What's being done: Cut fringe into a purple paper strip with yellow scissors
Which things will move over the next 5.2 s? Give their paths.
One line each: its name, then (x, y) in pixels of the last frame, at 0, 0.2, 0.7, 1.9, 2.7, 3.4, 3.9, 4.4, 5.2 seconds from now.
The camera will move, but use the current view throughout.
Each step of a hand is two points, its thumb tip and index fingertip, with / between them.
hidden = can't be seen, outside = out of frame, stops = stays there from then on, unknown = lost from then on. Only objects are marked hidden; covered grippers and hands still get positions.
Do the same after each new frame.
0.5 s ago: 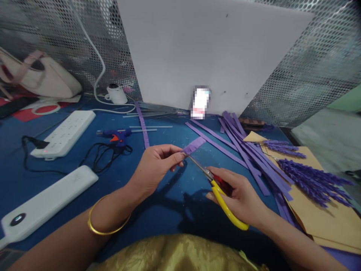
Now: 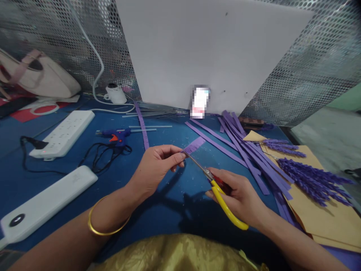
yellow-handled scissors: (214, 184) (214, 184) (215, 185) (216, 183) (215, 184) (214, 184) (214, 184) (211, 183) (209, 200)
fringed purple paper strip: (194, 146) (194, 145) (195, 147) (195, 146) (194, 145) (195, 146) (195, 146) (196, 146) (195, 157)
left hand: (188, 155)/(187, 157) (189, 155)/(187, 158) (190, 156)/(188, 158) (190, 157)/(188, 159) (189, 157)/(187, 158) (188, 156)/(188, 158) (189, 156)/(187, 161) (190, 156)/(185, 162) (184, 174)/(183, 175)
right hand: (207, 192)/(202, 174) (207, 192)/(202, 174) (207, 192)/(203, 179) (207, 193)/(203, 184) (208, 192)/(203, 176) (207, 192)/(202, 175) (205, 192)/(207, 190) (203, 192)/(205, 191) (201, 208)/(198, 188)

